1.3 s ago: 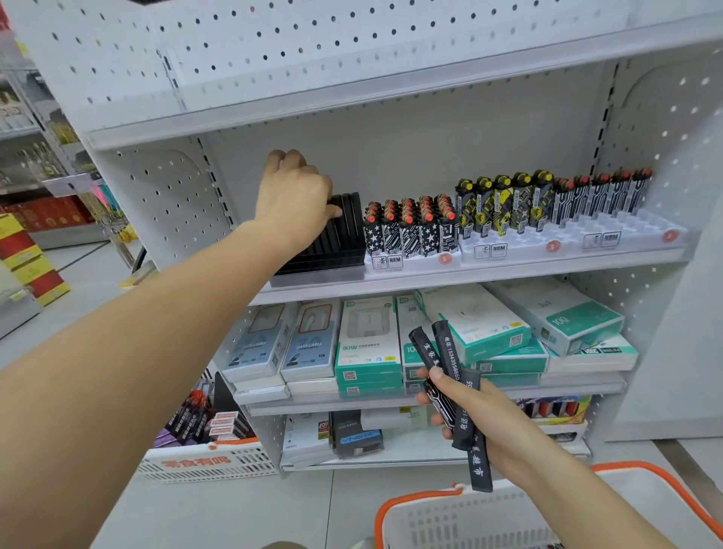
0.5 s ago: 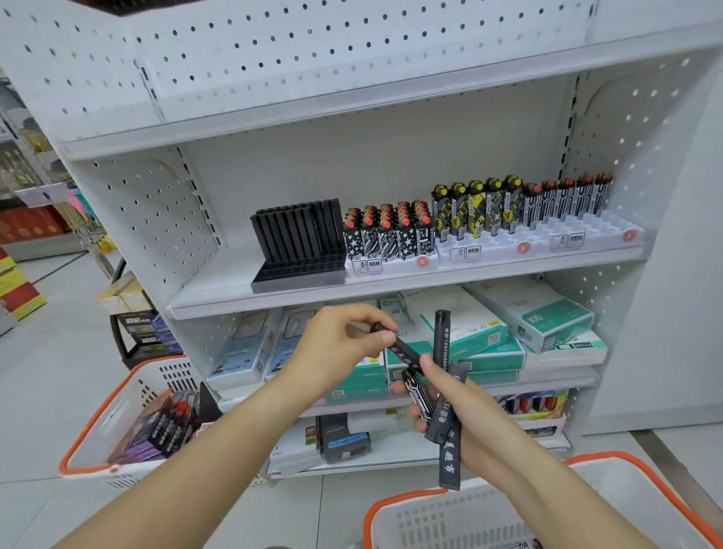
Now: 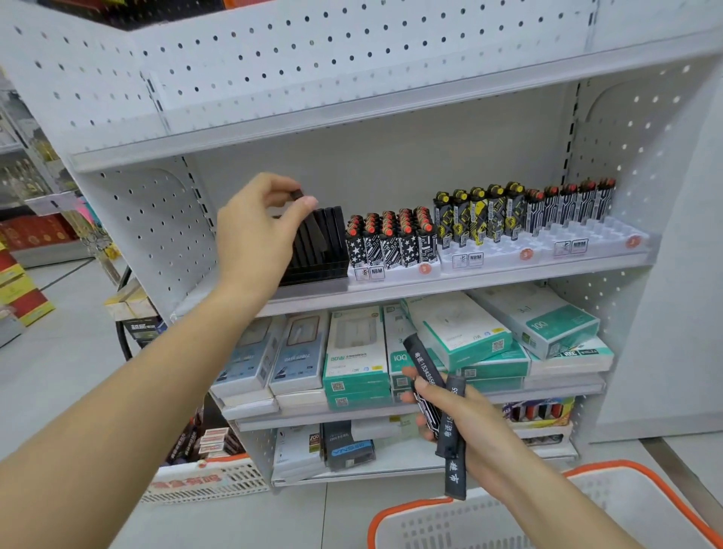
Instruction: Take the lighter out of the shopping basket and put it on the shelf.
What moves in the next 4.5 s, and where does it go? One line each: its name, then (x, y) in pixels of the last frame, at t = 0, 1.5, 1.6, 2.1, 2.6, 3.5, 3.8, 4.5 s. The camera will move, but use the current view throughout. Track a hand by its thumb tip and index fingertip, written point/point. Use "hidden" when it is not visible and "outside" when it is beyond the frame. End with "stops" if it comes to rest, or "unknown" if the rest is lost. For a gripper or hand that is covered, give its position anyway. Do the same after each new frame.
black lighter with white lettering: (424, 362) (414, 366) (398, 322) (326, 225) (334, 232) hidden hidden hidden
black-and-white striped lighter with red button: (427, 410) (427, 414) (427, 408) (428, 407) (439, 386) (450, 350) (520, 258) (553, 206)
black lighter with white lettering: (455, 467) (455, 461) (456, 462) (455, 461) (456, 443) (492, 444) (572, 419) (626, 409)
black lighter with white lettering: (451, 415) (443, 411) (445, 409) (446, 409) (464, 393) (497, 389) (592, 367) (647, 366)
left hand: (313, 196)/(302, 187) (411, 335)/(402, 349) (382, 296)/(383, 302) (327, 205)/(318, 192) (340, 219)/(325, 206) (449, 340)/(441, 324) (515, 246)/(522, 229) (559, 186)/(557, 176)
right hand: (413, 381)/(400, 371) (409, 378)/(400, 365) (411, 376)/(401, 358) (413, 376)/(401, 365) (429, 371)/(423, 364) (457, 354)/(443, 343) (560, 323)/(542, 314) (611, 326)/(597, 320)

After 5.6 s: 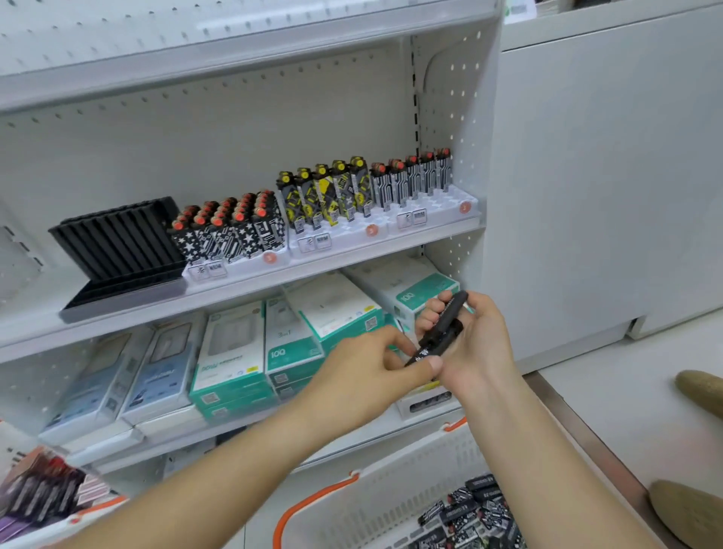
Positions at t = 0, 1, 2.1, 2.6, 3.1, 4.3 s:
black lighter with white lettering: (436, 345) (215, 411) hidden hidden hidden hidden
black lighter with white lettering: (445, 318) (268, 398) (302, 357) (254, 350) (56, 287) (67, 252)
left hand: (442, 359)/(420, 356) (231, 415)/(233, 355) (164, 200)/(170, 198) (190, 366)/(208, 322) (44, 276)/(20, 259) (61, 237)/(48, 233)
right hand: (453, 290)/(442, 298) (221, 386)/(226, 387) (293, 326)/(265, 328) (265, 336)/(262, 328) (216, 392)/(209, 397) (268, 483)/(278, 439)

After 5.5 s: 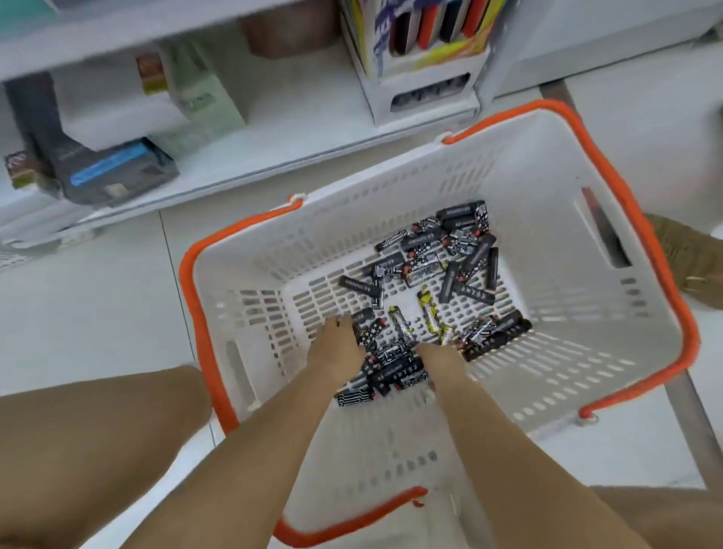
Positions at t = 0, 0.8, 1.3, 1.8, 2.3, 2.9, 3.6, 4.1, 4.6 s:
star-patterned lighter with red button: hidden hidden hidden hidden hidden hidden (359, 322) (344, 294) (92, 217)
black lighter with white lettering: hidden hidden hidden hidden hidden (395, 336) (387, 314) (393, 289) (326, 201)
left hand: (360, 343)/(346, 309) (359, 346)/(359, 326) (354, 356)/(356, 339) (368, 338)/(361, 330) (371, 372)/(366, 363) (376, 392)/(382, 355) (363, 339)/(371, 327) (356, 315)/(358, 291) (141, 277)/(214, 262)
right hand: (419, 351)/(421, 356) (377, 345)/(398, 360) (368, 339)/(397, 356) (391, 351)/(400, 349) (373, 335)/(384, 347) (389, 347)/(380, 350) (371, 343)/(370, 330) (334, 294)/(349, 296) (148, 258)/(161, 246)

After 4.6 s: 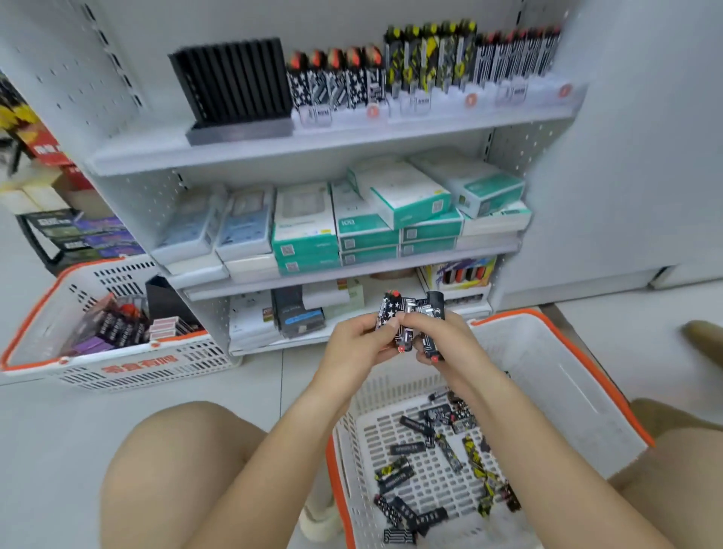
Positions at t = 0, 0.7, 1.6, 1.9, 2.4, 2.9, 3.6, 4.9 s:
star-patterned lighter with red button: (389, 309) (381, 216) (317, 75) (320, 78) hidden hidden hidden hidden
black-and-white patterned lighter with red button: (407, 328) (404, 218) (423, 195) (417, 189) (413, 170) (408, 162) (392, 178) (538, 27)
black-and-white patterned lighter with red button: hidden hidden hidden hidden hidden (438, 204) (432, 197) (564, 164)
black-and-white patterned lighter with red button: (429, 337) (434, 226) (449, 207) (448, 206) (447, 201) (450, 208) (442, 221) (568, 182)
black lighter with white lettering: (436, 310) (438, 194) (462, 182) (462, 183) (462, 174) (461, 178) (451, 189) (589, 154)
left hand: (397, 321)/(408, 322) (386, 209)/(387, 177) (319, 61)/(316, 49) (322, 66)/(317, 55) (371, 114)/(366, 94) (397, 170)/(402, 149) (393, 167)/(392, 148) (550, 8)/outside
right hand: (396, 319)/(396, 318) (386, 211)/(390, 209) (419, 188)/(424, 191) (418, 183)/(422, 188) (420, 168)/(412, 177) (418, 174)/(402, 177) (403, 199)/(398, 189) (535, 153)/(536, 145)

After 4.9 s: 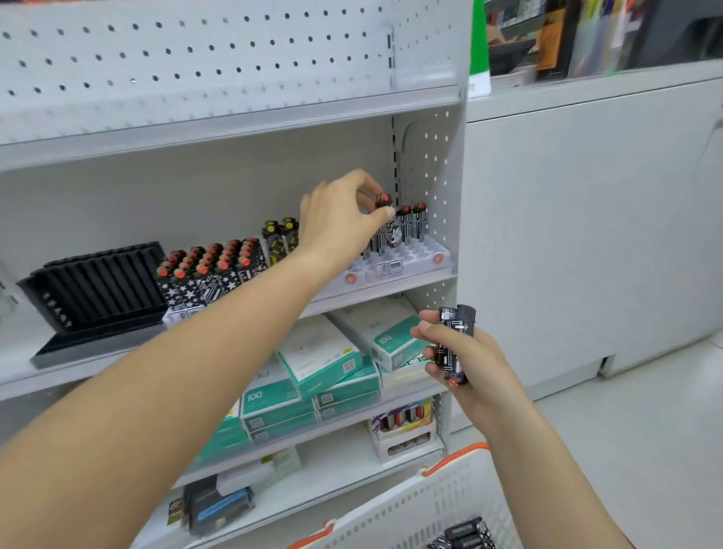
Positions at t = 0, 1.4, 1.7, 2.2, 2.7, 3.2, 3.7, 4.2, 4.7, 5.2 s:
black-and-white patterned lighter with red button: (389, 221) (363, 237) stops
black-and-white patterned lighter with red button: (445, 336) (439, 333) (427, 332) (413, 320) (405, 308) (371, 231) (379, 232) stops
black-and-white patterned lighter with red button: (453, 355) (444, 352) (439, 349) (439, 349) (443, 343) (434, 350) (440, 347) (433, 344) (437, 333) (440, 325)
black lighter with white lettering: (465, 326) (458, 320) (449, 319) (439, 314) (454, 311) (442, 323) (446, 322) (440, 339) (450, 334) (457, 335)
left hand: (396, 204)/(384, 196) (371, 214)/(360, 203) (369, 227)/(357, 215) (408, 291)/(417, 281) (404, 313)/(411, 276) (374, 212)/(372, 204) (388, 208)/(377, 204) (394, 211)/(382, 204) (392, 220)/(379, 212) (433, 336)/(450, 304)
right hand: (415, 328)/(416, 316) (411, 323)/(411, 312) (410, 318)/(404, 319) (406, 319)/(396, 305) (411, 306)/(414, 296) (401, 318)/(402, 304) (406, 316)/(407, 304) (431, 304)/(414, 309) (436, 303)/(426, 301) (448, 299)/(438, 291)

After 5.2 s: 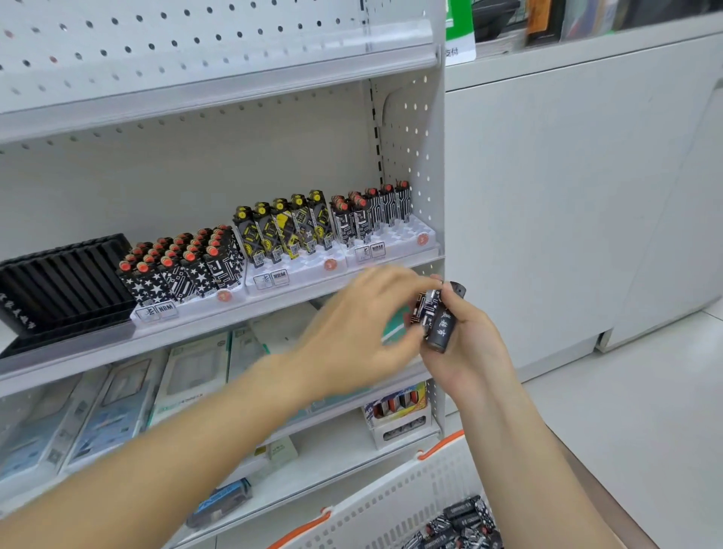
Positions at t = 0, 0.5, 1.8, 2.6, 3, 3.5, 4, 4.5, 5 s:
black-and-white patterned lighter with red button: (427, 309) (401, 290) (381, 209) (372, 217) (372, 217) (372, 217) (372, 217) (372, 217) hidden
black lighter with white lettering: (445, 318) (425, 325) (431, 319) (261, 371) (12, 288) (0, 300) (2, 299) hidden hidden
left hand: (418, 320)/(436, 286) (396, 283)/(400, 268) (390, 189)/(373, 186) (235, 356)/(243, 334) outside outside outside (20, 310)/(23, 276) outside
right hand: (435, 281)/(423, 273) (411, 285)/(392, 286) (431, 293)/(419, 301) (249, 346)/(242, 347) (236, 450)/(248, 419) (257, 474)/(265, 439) (274, 475)/(282, 436) (309, 492)/(315, 454) outside

